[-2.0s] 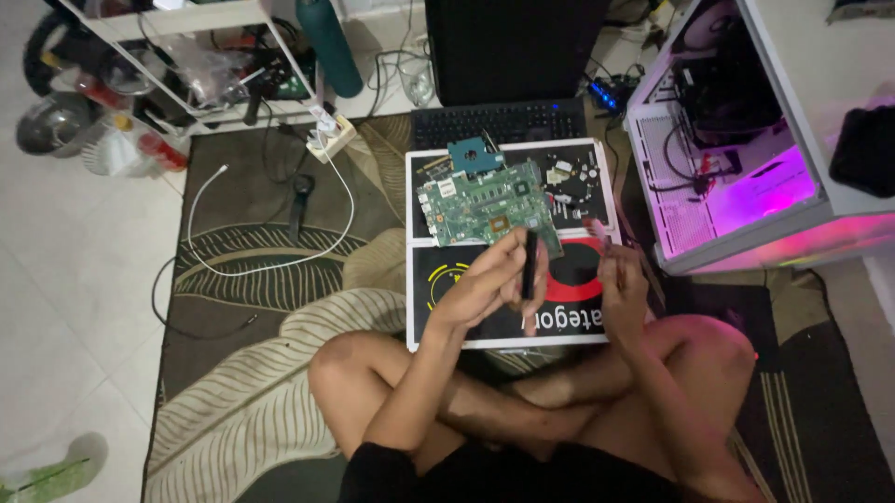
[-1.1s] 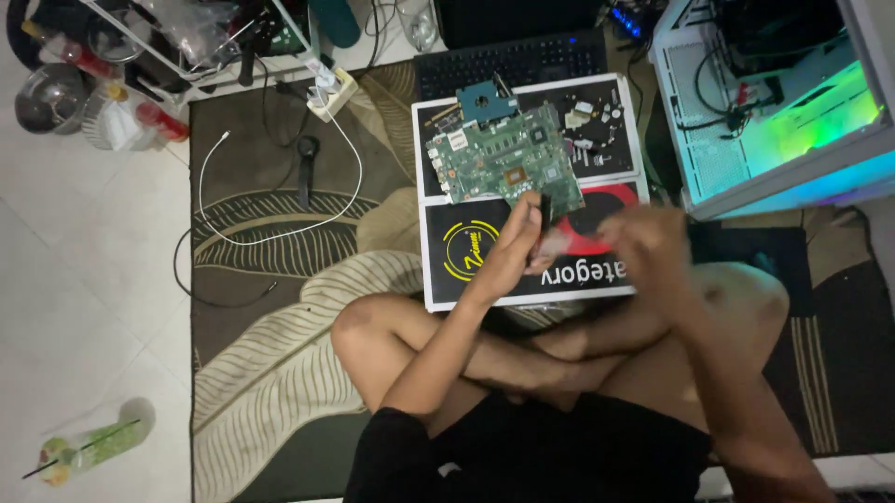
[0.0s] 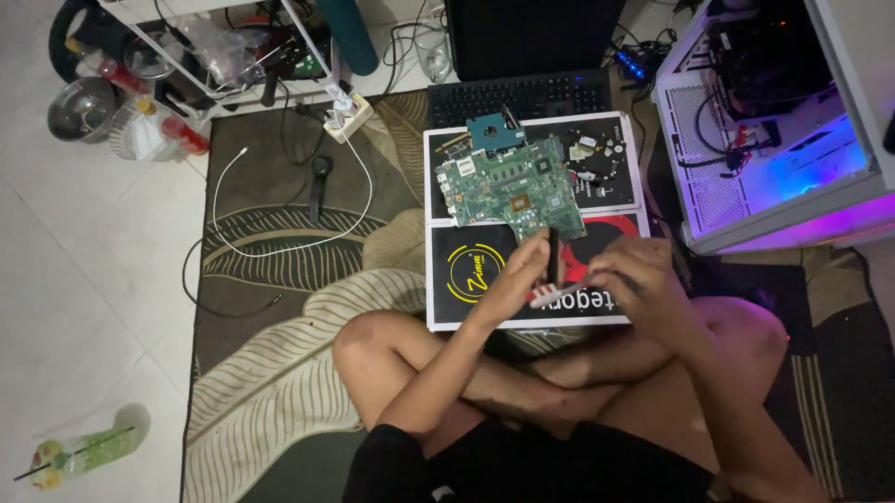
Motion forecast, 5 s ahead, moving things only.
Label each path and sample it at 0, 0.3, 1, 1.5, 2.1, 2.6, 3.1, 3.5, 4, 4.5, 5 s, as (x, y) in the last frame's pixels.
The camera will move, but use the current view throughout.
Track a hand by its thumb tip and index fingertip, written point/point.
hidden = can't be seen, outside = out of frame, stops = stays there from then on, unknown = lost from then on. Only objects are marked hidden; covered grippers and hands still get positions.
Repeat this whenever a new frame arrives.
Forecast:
toothbrush with red and white bristles: (585, 284) (592, 272) (621, 249) (634, 222) (642, 232) (616, 246) (601, 260) (611, 244) (618, 237) (596, 258) (590, 269)
right hand: (586, 277)/(588, 274) (599, 263)/(596, 262) (631, 250)/(625, 252) (651, 218)/(643, 224) (658, 235)/(652, 243) (623, 237)/(622, 238) (600, 257)/(601, 255) (612, 237)/(614, 242) (622, 234)/(622, 235) (603, 251)/(601, 246) (593, 256)/(592, 253)

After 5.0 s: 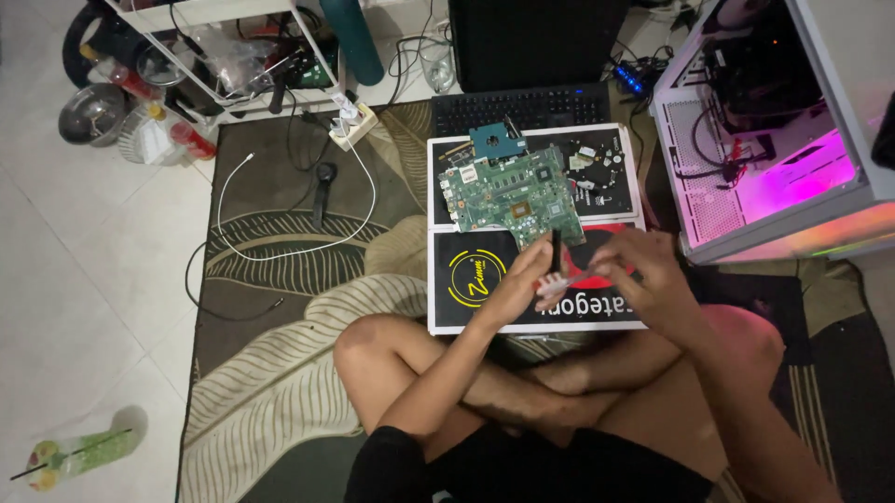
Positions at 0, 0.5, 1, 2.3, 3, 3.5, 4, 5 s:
toothbrush with red and white bristles: (592, 274) (614, 249) (634, 224) (593, 275) (630, 239) (612, 252) (625, 238) (584, 284)
left hand: (540, 245)/(564, 258) (531, 237)/(553, 256) (540, 240)/(558, 256) (546, 244)/(570, 245) (539, 236)/(561, 255) (540, 240)/(565, 250) (543, 243)/(572, 241) (539, 240)/(560, 253)
right hand: (595, 261)/(594, 258) (624, 245)/(621, 242) (647, 225)/(645, 223) (598, 267)/(596, 268) (640, 238)/(638, 239) (619, 248)/(621, 251) (635, 237)/(632, 244) (583, 278)/(582, 274)

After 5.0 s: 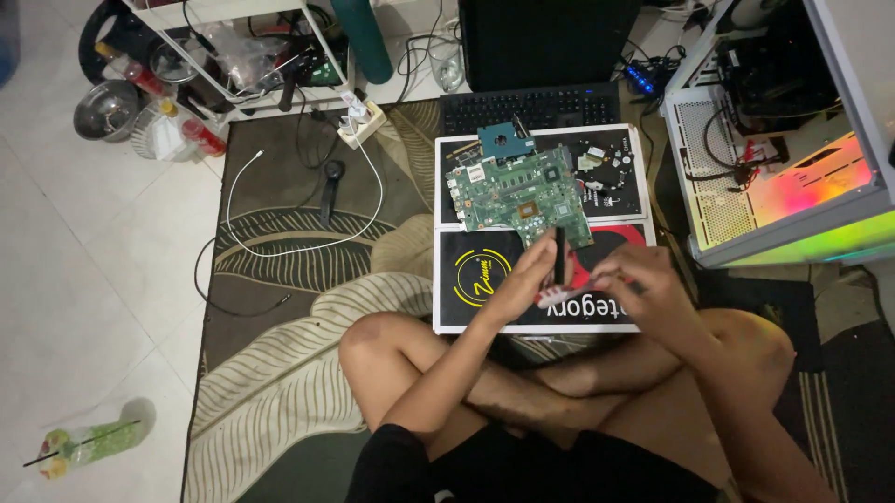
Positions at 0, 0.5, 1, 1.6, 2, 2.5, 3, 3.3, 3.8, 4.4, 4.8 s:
black heatsink with copper heat pipe: (561, 257) (562, 258) (552, 253) (562, 263) (567, 263) (553, 256) (552, 260) (560, 259) (570, 270) (541, 247) (544, 248)
toothbrush with red and white bristles: (592, 285) (611, 266) (622, 247) (643, 239) (594, 279) (612, 257) (637, 226) (635, 238) (632, 251) (669, 273) (611, 264)
left hand: (547, 240)/(567, 253) (547, 244)/(574, 247) (539, 233)/(561, 249) (556, 251)/(579, 248) (551, 255)/(568, 253) (540, 244)/(563, 249) (539, 243)/(568, 250) (555, 244)/(568, 256) (559, 254)/(586, 247) (526, 231)/(544, 247) (531, 234)/(556, 235)
right hand: (590, 279)/(590, 275) (612, 257)/(612, 259) (632, 244)/(633, 249) (661, 250)/(649, 244) (596, 269)/(596, 266) (622, 258)/(618, 256) (652, 222)/(646, 228) (646, 237)/(637, 236) (639, 254)/(635, 255) (633, 267)/(633, 270) (599, 272)/(606, 285)

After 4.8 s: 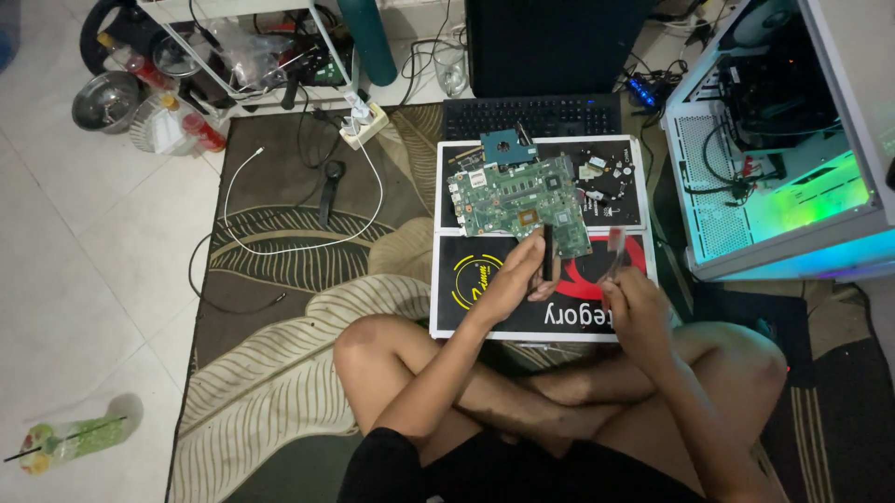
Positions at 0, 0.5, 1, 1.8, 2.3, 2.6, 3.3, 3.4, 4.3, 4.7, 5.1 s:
black heatsink with copper heat pipe: (548, 253) (555, 256) (553, 256) (560, 268) (567, 274) (568, 276) (555, 264) (564, 262) (575, 270) (581, 265) (587, 267)
toothbrush with red and white bristles: (614, 271) (581, 290) (605, 266) (627, 251) (615, 260) (607, 263) (634, 270) (592, 295) (607, 248) (629, 239) (663, 233)
left hand: (536, 238)/(561, 240) (543, 240)/(562, 246) (538, 245)/(560, 243) (553, 257)/(576, 257) (563, 267)/(588, 255) (553, 266)/(570, 255) (541, 249)/(561, 255) (554, 257)/(566, 249) (579, 290)/(575, 284) (587, 286)/(596, 244) (571, 279)/(570, 258)
right hand: (602, 279)/(608, 292) (593, 291)/(589, 280) (619, 263)/(618, 265) (646, 255)/(643, 252) (636, 265)/(627, 255) (638, 256)/(629, 260) (648, 268)/(646, 266) (608, 288)/(608, 279) (587, 267)/(581, 256) (600, 253)/(595, 254) (619, 244)/(608, 243)

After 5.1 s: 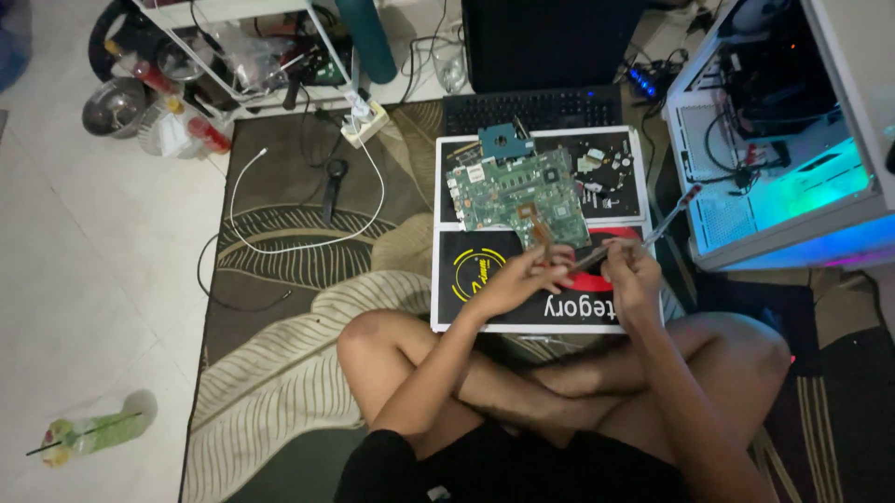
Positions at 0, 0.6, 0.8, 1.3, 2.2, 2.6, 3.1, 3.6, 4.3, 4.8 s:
black heatsink with copper heat pipe: (583, 263) (546, 240) (546, 248) (546, 244) (545, 233) (543, 233) (550, 239) (572, 256) stops
toothbrush with red and white bristles: (659, 228) (600, 252) (583, 254) (591, 252) (589, 245) (584, 255) (620, 224) (613, 263) (617, 254) (616, 242)
left hand: (567, 275)/(567, 254) (532, 259)/(537, 246) (536, 264)/(539, 251) (535, 262)/(538, 251) (533, 251)/(537, 239) (526, 247)/(533, 241) (527, 250)/(534, 243) (549, 264)/(563, 256) (559, 272)/(570, 258) (554, 275)/(564, 259)
right hand: (615, 240)/(604, 239) (611, 263)/(598, 254) (597, 265)/(586, 252) (609, 265)/(592, 247) (611, 261)/(592, 244) (605, 271)/(584, 256) (630, 247)/(622, 224) (594, 264)/(600, 262) (605, 264)/(600, 273) (602, 261)/(597, 255)

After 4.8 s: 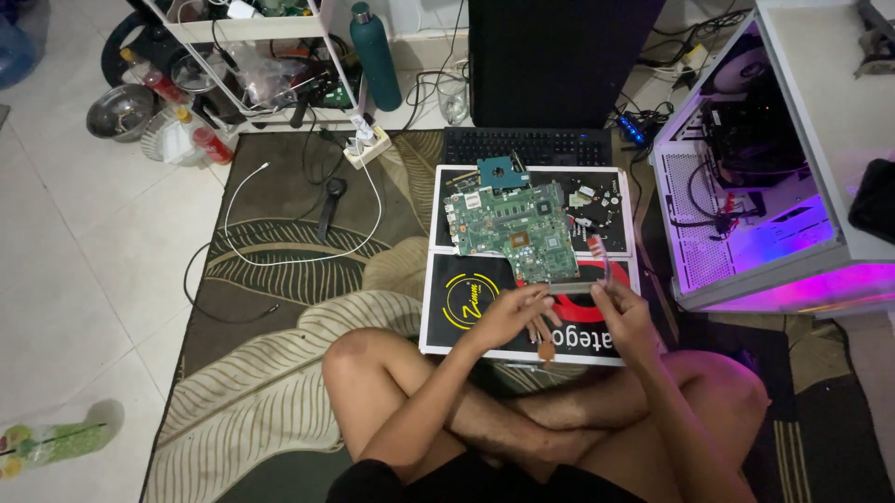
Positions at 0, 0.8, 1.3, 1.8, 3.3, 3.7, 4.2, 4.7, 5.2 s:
black heatsink with copper heat pipe: (565, 289) (546, 257) (542, 254) (542, 258) (545, 269) (547, 272) (548, 274) (546, 280) (551, 286)
toothbrush with red and white bristles: (608, 275) (578, 286) (586, 269) (582, 278) (602, 283) (609, 283) (580, 305) (597, 303) (606, 294)
left hand: (548, 302)/(558, 287) (531, 273)/(533, 254) (527, 271)/(530, 253) (526, 274)/(531, 257) (542, 265)/(551, 263) (539, 269)/(548, 273) (537, 271)/(547, 278) (537, 273)/(548, 286) (542, 280)/(545, 293)
right hand: (594, 292)/(590, 287) (593, 302)/(581, 286) (601, 287)/(594, 277) (596, 298)/(585, 282) (607, 291)/(605, 285) (616, 284)/(610, 288) (581, 296)/(582, 305) (595, 301)/(596, 299) (612, 291)/(613, 296)

